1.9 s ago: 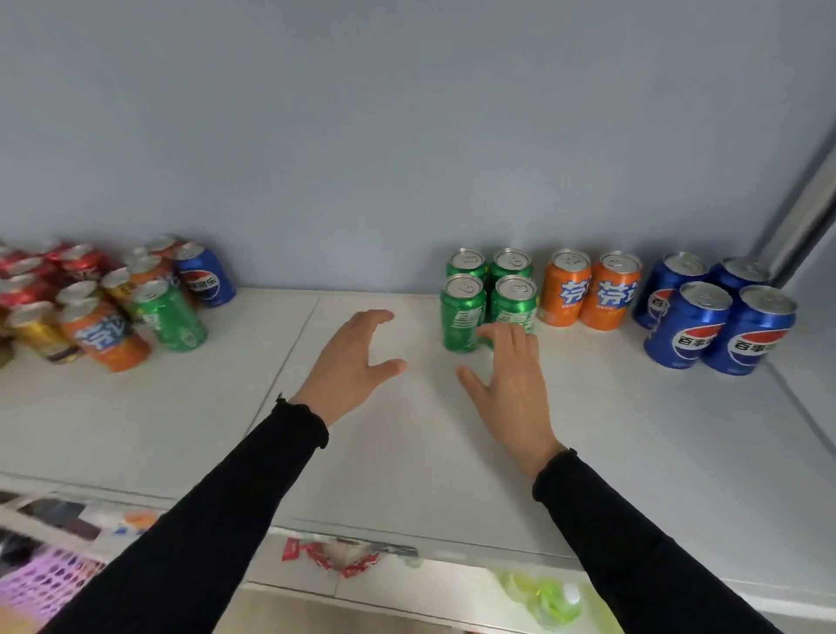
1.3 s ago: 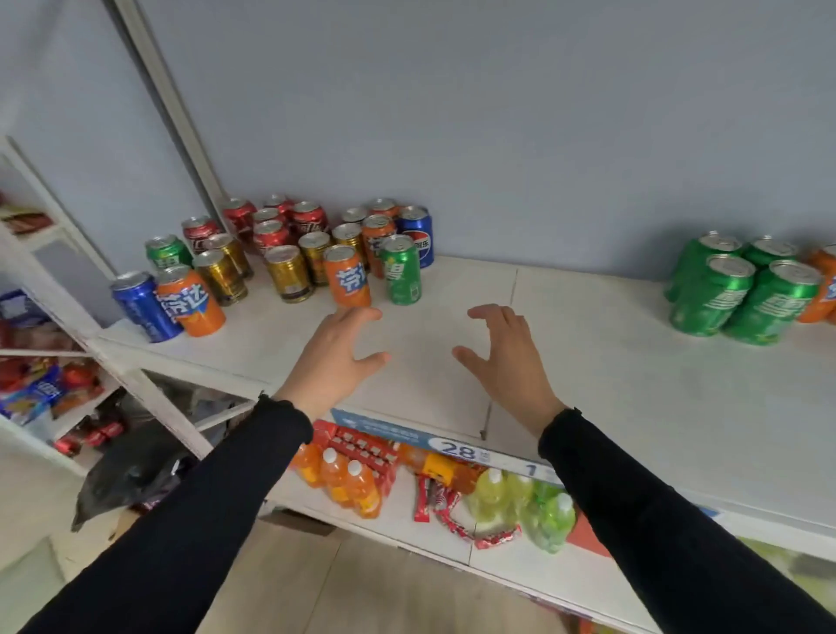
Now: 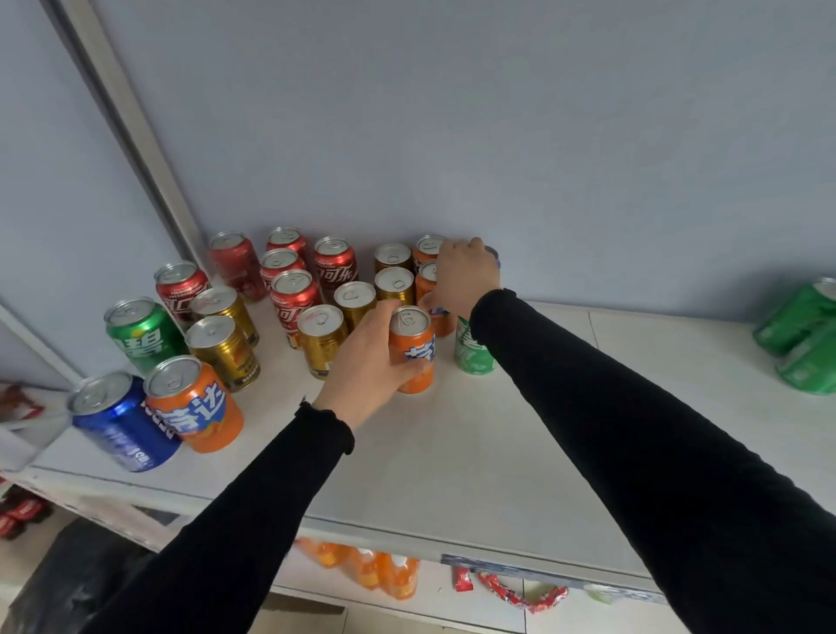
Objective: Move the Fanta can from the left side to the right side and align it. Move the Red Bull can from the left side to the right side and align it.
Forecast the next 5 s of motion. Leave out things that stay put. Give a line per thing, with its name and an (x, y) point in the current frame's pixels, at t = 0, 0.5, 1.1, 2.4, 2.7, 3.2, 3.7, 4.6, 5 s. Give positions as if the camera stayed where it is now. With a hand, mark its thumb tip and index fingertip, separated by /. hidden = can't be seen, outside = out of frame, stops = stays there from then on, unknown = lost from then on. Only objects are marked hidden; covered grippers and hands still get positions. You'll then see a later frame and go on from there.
orange Fanta can: (413, 349) (442, 350) outside outside outside outside stops
orange Fanta can: (434, 295) (526, 257) outside outside outside outside stops
gold Red Bull can: (355, 303) (355, 303) (355, 303) (355, 303) (355, 303) (355, 303) (355, 303) (355, 303) (359, 328)
left hand: (429, 363)/(407, 306) (464, 366)/(449, 310) outside outside outside outside (664, 517)/(636, 451) (340, 369)/(309, 306) (339, 362)/(318, 321)
right hand: (423, 293)/(449, 256) (512, 249)/(558, 219) outside outside outside outside (745, 497)/(733, 453) (372, 349)/(372, 290) (359, 336)/(345, 289)

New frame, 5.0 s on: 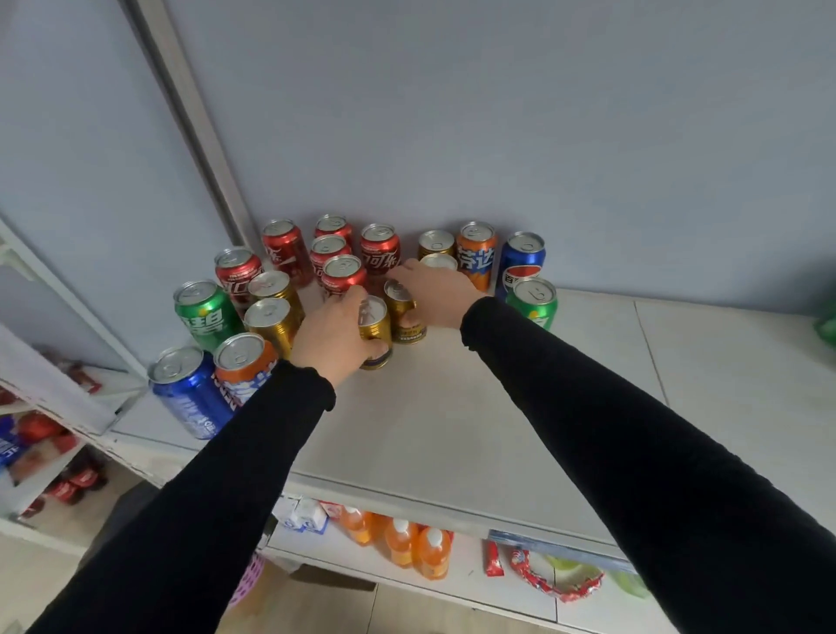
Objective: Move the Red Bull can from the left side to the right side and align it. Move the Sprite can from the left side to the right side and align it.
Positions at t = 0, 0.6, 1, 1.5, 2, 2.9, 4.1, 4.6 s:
gold Red Bull can: (374, 331) (394, 367) (624, 394) (750, 313) (762, 300) (747, 302) stops
gold Red Bull can: (405, 311) (462, 351) (714, 374) (808, 313) (798, 303) stops
green Sprite can: (208, 315) (208, 315) (208, 315) (208, 315) (208, 315) (208, 315) (200, 297) (314, 232)
left hand: (387, 344)/(367, 303) (410, 386)/(400, 334) (636, 415)/(631, 347) (758, 332)/(746, 284) (769, 321)/(760, 280) (518, 375)/(515, 347) (216, 311)/(195, 267) (336, 249)/(308, 177)
right hand: (405, 319)/(391, 274) (440, 373)/(479, 336) (683, 398)/(734, 367) (781, 334)/(827, 307) (769, 328)/(819, 296) (575, 363)/(576, 344) (441, 345)/(446, 337) (490, 338)/(555, 318)

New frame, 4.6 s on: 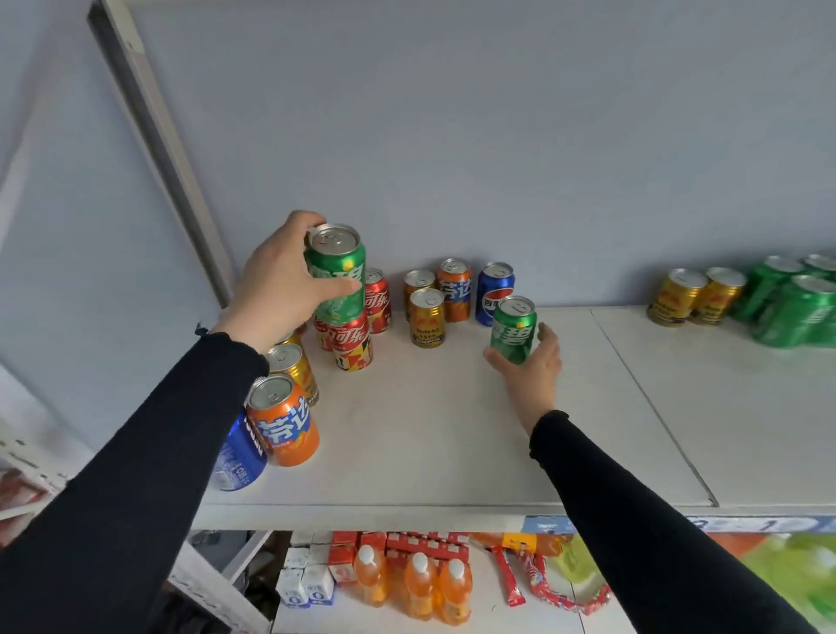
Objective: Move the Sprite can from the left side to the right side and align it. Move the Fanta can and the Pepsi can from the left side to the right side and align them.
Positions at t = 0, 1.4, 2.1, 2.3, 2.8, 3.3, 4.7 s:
green Sprite can: (337, 273) outside outside outside stops
green Sprite can: (513, 329) outside outside stops
blue Pepsi can: (236, 455) (236, 455) (236, 455) (236, 455) (236, 455) (236, 455) (221, 422)
left hand: (361, 284)/(330, 228) outside outside outside (735, 460)/(700, 419) (437, 529)/(406, 476) (245, 449)/(205, 399)
right hand: (486, 352)/(536, 328) outside outside outside (796, 455)/(774, 415) (514, 488)/(506, 439) (266, 450)/(289, 400)

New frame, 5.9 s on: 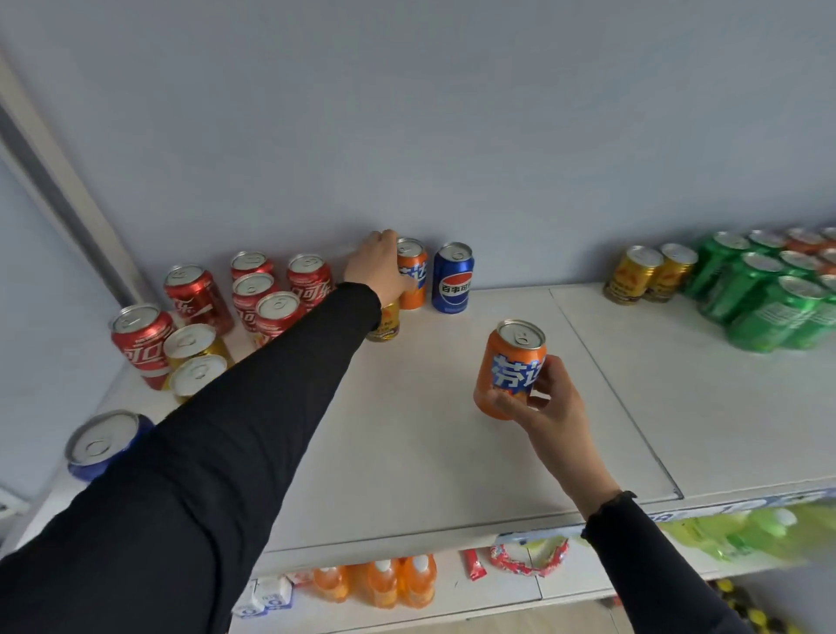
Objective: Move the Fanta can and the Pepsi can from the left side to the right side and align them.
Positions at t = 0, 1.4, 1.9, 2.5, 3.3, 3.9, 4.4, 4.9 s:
orange Fanta can: (511, 370) outside outside outside outside stops
orange Fanta can: (410, 273) outside outside outside stops
blue Pepsi can: (452, 277) (452, 277) (452, 277) (452, 277) (452, 277) (452, 277) (449, 276) (379, 377)
left hand: (414, 283)/(395, 245) outside outside outside (664, 404)/(642, 356) (451, 383)/(427, 341) (391, 351)/(372, 314) (240, 436)/(214, 377)
right hand: (491, 394)/(517, 365) outside outside outside (731, 394)/(728, 353) (479, 327)/(497, 288) (432, 298)/(455, 274) (351, 406)/(388, 363)

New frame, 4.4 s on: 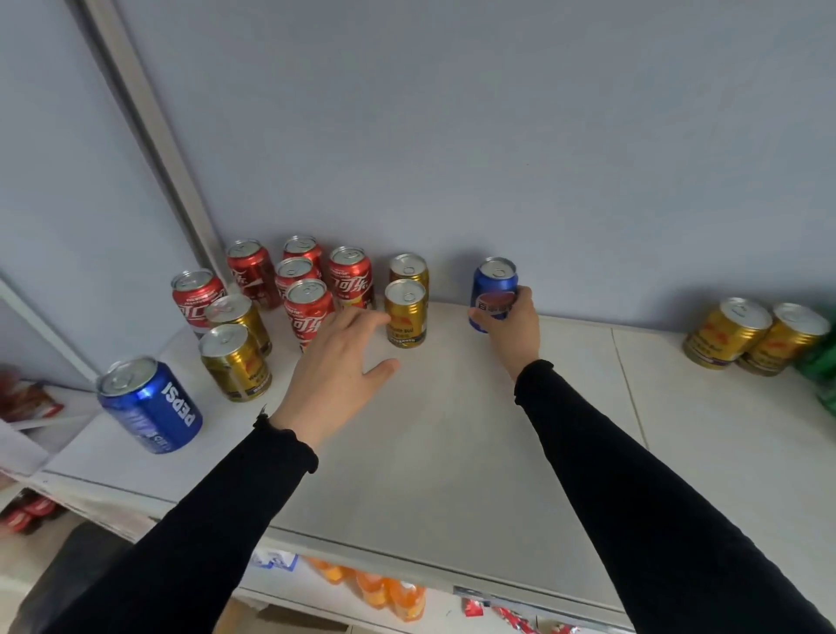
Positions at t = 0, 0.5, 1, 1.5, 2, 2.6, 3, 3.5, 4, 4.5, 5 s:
blue Pepsi can: (494, 293) (377, 380) (275, 507) (354, 549) outside outside outside outside outside outside outside
blue Pepsi can: (150, 404) (150, 404) (171, 398) (251, 417) (695, 545) outside outside outside outside outside outside
left hand: (397, 358)/(388, 316) (216, 405)/(208, 346) (153, 426)/(136, 363) (228, 456)/(225, 375) (714, 614)/(780, 539) outside outside outside outside outside outside
right hand: (470, 312)/(502, 292) (337, 403)/(386, 370) (224, 539)/(291, 490) (302, 575)/(374, 536) outside outside outside outside outside outside outside

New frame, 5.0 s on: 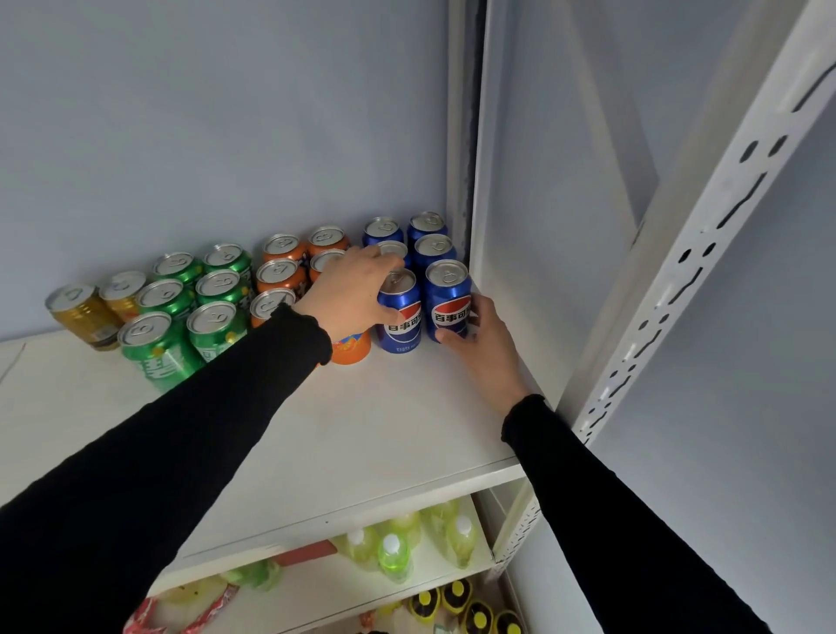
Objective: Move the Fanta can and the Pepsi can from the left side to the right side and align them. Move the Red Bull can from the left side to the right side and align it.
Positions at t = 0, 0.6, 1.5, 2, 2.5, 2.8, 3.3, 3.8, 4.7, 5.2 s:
gold Red Bull can: outside outside outside outside outside outside outside (6, 377) (62, 350) (62, 350)
gold Red Bull can: outside outside outside outside outside outside outside (95, 364) (93, 340) (93, 340)
left hand: (403, 313)/(402, 260) (245, 384)/(234, 328) outside outside outside outside outside (6, 395)/outside (4, 391)/outside outside
right hand: (436, 332)/(459, 295) (331, 390)/(339, 346) outside outside outside outside outside (70, 386)/(119, 341) (56, 376)/(64, 318) outside

